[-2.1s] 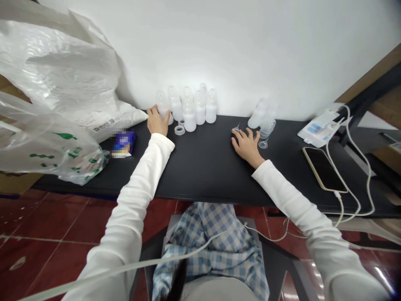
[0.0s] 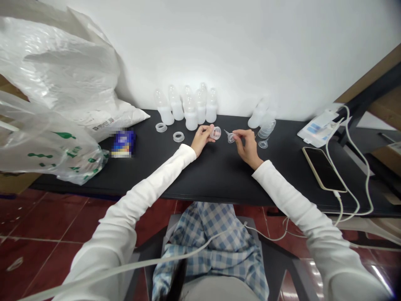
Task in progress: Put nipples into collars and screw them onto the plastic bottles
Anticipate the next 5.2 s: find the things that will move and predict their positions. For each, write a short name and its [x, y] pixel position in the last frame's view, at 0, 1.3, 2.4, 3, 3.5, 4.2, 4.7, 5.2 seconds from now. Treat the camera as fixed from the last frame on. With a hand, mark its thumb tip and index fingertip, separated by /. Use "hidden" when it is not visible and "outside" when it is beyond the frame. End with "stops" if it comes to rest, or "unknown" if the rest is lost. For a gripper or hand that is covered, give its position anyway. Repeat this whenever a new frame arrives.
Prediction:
translucent screw collar: [216, 133] [224, 138] [221, 141] [223, 138] stops
clear silicone nipple: [231, 137] [226, 138] [222, 141] [223, 138] [223, 139] [221, 137] [224, 138] [223, 132]
left hand: [215, 122]/[210, 131] [223, 131]/[220, 137] [225, 139]/[219, 138] [226, 137]/[219, 135] [224, 140]/[220, 135] [220, 140]/[217, 134] stops
right hand: [233, 137]/[230, 133] [226, 137]/[230, 137] [221, 138]/[224, 140] [224, 136]/[224, 135] [223, 136]/[225, 135] [220, 138]/[222, 135] [220, 138]/[225, 137] [222, 139]/[227, 130]

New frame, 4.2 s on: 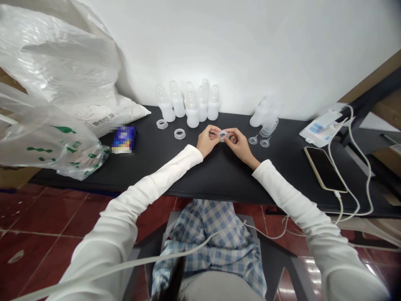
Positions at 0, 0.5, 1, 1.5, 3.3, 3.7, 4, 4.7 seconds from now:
translucent screw collar: [222, 135] [225, 137] [224, 135] [224, 137] [232, 131] [230, 131] stops
clear silicone nipple: [222, 135] [225, 136] [225, 130] [226, 132] [238, 131] [236, 131] stops
white plastic bottle body: [258, 115] [258, 115] [258, 115] [258, 115] hidden [215, 132] stops
right hand: [222, 136]/[224, 133] [222, 136]/[227, 135] [223, 137]/[229, 128] [227, 133]/[226, 132] [235, 132]/[237, 126] [231, 137]/[234, 130] [232, 137]/[233, 131] [233, 136]/[231, 128]

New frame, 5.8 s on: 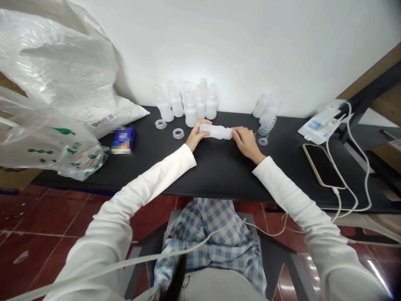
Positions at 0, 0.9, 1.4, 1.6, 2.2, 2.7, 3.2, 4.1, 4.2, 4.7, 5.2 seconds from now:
translucent screw collar: [229, 134] [230, 138] [229, 134] [231, 134] [233, 133] [227, 127] [225, 127] [229, 131] [229, 132] [229, 136] [233, 133]
clear silicone nipple: [234, 135] [235, 139] [235, 134] [235, 133] [234, 129] [234, 126] [232, 126] [236, 131] [236, 132] hidden hidden
clear dome cap: hidden hidden hidden hidden hidden [265, 121] [265, 120] [239, 131] [238, 132] [234, 136] [239, 133]
left hand: [210, 133]/[209, 124] [208, 138]/[209, 129] [209, 135]/[209, 125] [212, 138]/[211, 127] [215, 141]/[211, 131] [204, 131]/[206, 121] [201, 131]/[204, 121] [209, 126]/[209, 124] [210, 123]/[209, 127] [212, 120]/[207, 132] unknown
right hand: [230, 133]/[229, 134] [233, 130]/[229, 143] [226, 136]/[228, 132] [230, 131]/[231, 138] [236, 128]/[235, 137] [262, 122]/[267, 113] [264, 116]/[263, 108] [234, 131]/[237, 127] [235, 132]/[236, 128] [235, 130]/[234, 132] [243, 124]/[237, 128]

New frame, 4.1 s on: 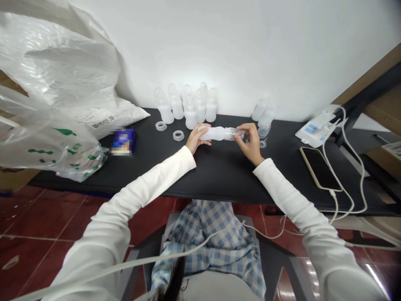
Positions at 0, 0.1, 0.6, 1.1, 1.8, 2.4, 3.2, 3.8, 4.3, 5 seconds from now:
translucent screw collar: [229, 134] [229, 135] [229, 138] [233, 136] [226, 138] [174, 99] [178, 103] stops
clear silicone nipple: [235, 134] [235, 135] hidden hidden [231, 140] [173, 91] [176, 96] stops
white plastic bottle body: [214, 133] [214, 134] [215, 138] [218, 135] [214, 131] [176, 109] [179, 115] stops
clear dome cap: [238, 134] [237, 135] [234, 138] [238, 136] [231, 140] [173, 90] [176, 96] stops
translucent screw collar: [178, 135] [178, 135] [178, 135] [178, 135] [178, 135] [178, 135] [178, 135] [204, 135] [224, 130] [227, 135]
clear silicone nipple: [251, 141] [251, 141] [251, 141] [251, 141] [251, 141] hidden hidden hidden [230, 134] [228, 135]
right hand: [234, 134]/[236, 129] [234, 134]/[235, 130] [235, 132]/[233, 135] [242, 127]/[236, 131] [237, 132]/[232, 133] [233, 134]/[230, 135] [241, 136]/[239, 138] [247, 137]/[237, 134] [230, 133]/[231, 131] [228, 133]/[232, 128]

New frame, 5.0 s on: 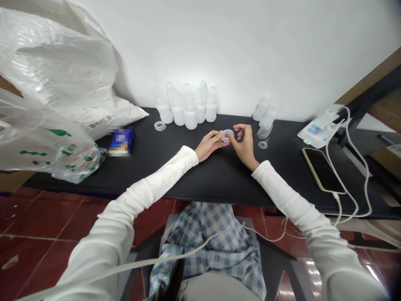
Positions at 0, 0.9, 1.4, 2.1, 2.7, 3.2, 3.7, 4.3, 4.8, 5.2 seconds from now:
translucent screw collar: [227, 135] [224, 138] [223, 138] [223, 139] [222, 140] [222, 139] [222, 139] [222, 139] [220, 141] [223, 137]
clear silicone nipple: [228, 135] [224, 138] [224, 139] [223, 140] [223, 141] [223, 139] [222, 139] [223, 139] [221, 141] [223, 138]
left hand: [225, 130]/[222, 136] [227, 135]/[219, 136] [228, 136]/[219, 136] [226, 134]/[220, 137] [227, 136]/[220, 138] [228, 138]/[220, 137] [227, 140]/[219, 137] [226, 135]/[220, 137] [226, 139]/[221, 137] [227, 139]/[224, 135]
right hand: [229, 133]/[233, 128] [225, 136]/[227, 134] [224, 136]/[227, 136] [224, 136]/[230, 139] [222, 137]/[229, 139] [224, 136]/[230, 137] [223, 138]/[230, 139] [224, 135]/[230, 138] [219, 138]/[228, 141] [224, 136]/[231, 138]

